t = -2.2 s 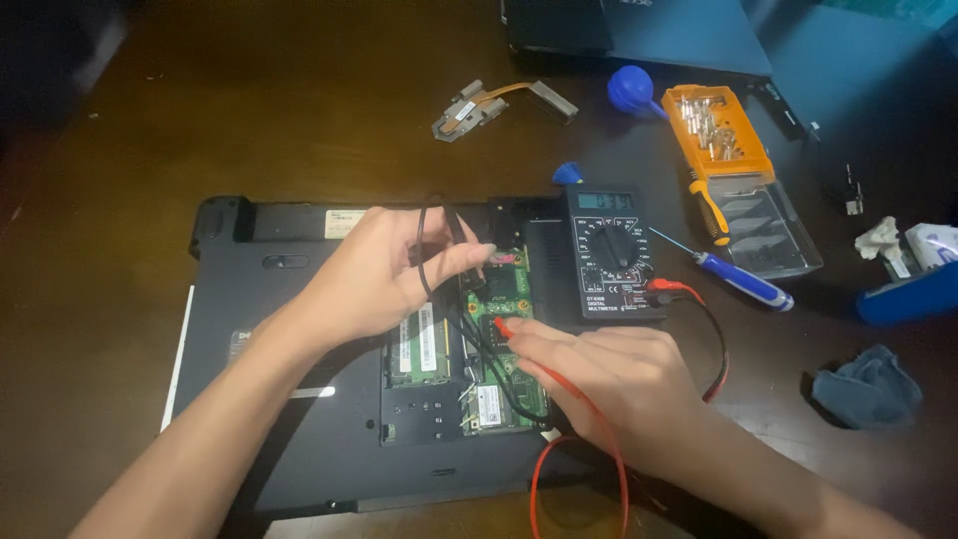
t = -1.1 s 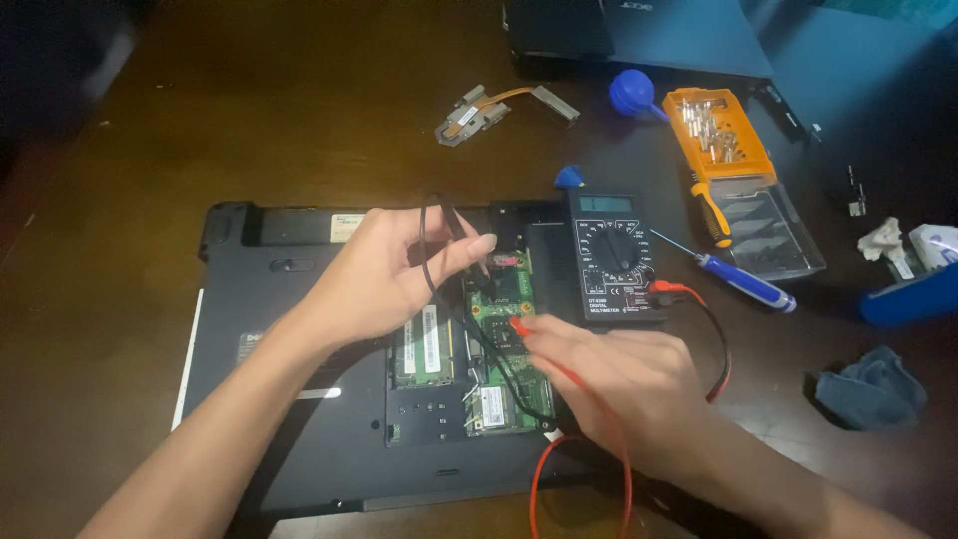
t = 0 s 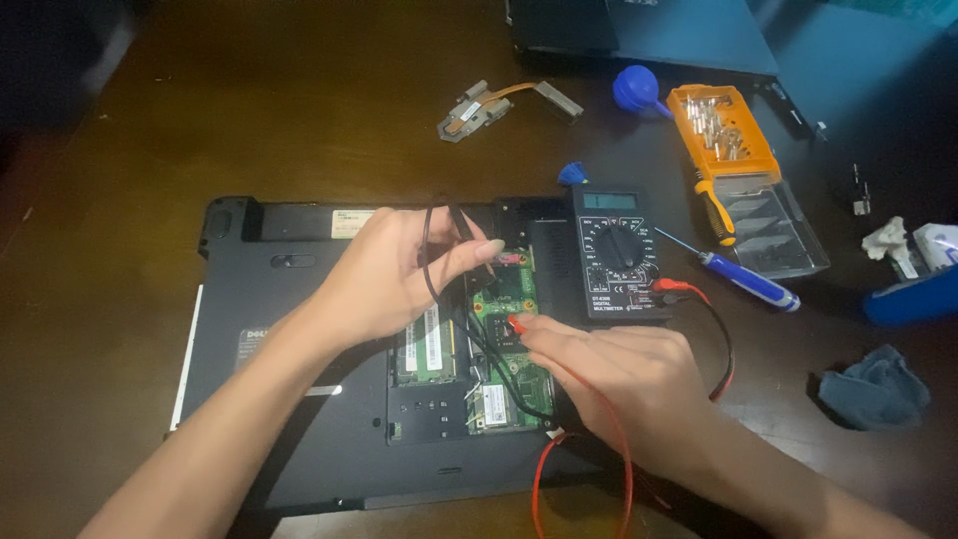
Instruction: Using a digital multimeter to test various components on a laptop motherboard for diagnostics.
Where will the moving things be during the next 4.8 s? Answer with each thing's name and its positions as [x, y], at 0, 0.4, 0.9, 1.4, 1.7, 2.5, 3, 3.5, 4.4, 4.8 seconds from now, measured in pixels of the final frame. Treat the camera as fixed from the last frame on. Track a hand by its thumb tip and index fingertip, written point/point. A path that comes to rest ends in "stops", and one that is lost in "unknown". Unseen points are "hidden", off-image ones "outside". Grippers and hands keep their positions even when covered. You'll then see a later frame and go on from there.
black multimeter probe: [464, 231] [466, 232] [480, 235] [485, 238] [486, 237] [472, 229] [470, 225] [475, 227] stops

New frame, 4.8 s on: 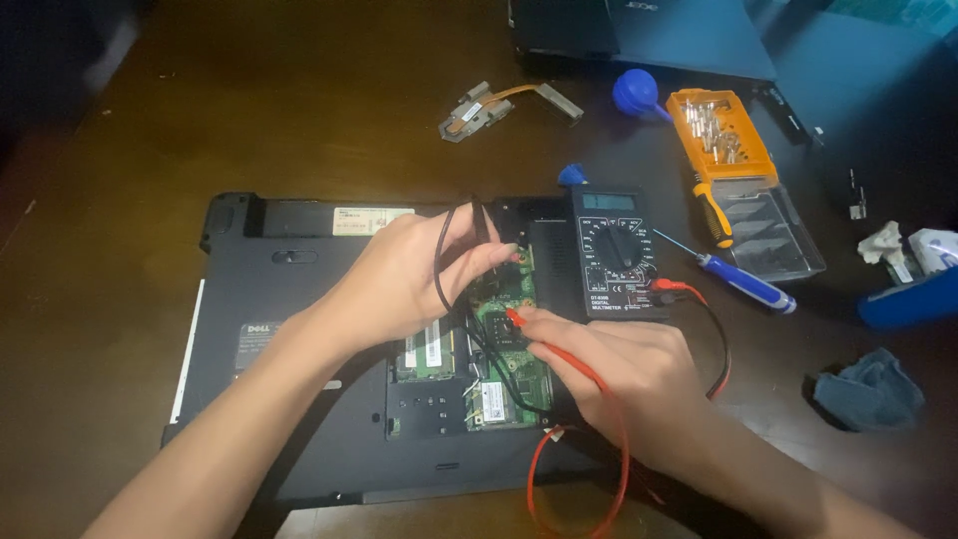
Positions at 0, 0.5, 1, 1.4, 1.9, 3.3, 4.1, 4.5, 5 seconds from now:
red multimeter probe: [518, 319] [559, 322] [550, 321] [545, 324] stops
left hand: [507, 259]/[481, 261] [496, 241]/[481, 255] [502, 251]/[485, 263] [506, 252]/[489, 265] [507, 254]/[486, 263] [509, 261]/[481, 263] [509, 263]/[481, 264] stops
right hand: [543, 353]/[537, 326] [575, 328]/[610, 323] [561, 336]/[596, 336] [558, 339]/[593, 345] [557, 343]/[591, 351] [557, 340]/[577, 344] [552, 348]/[580, 356] stops

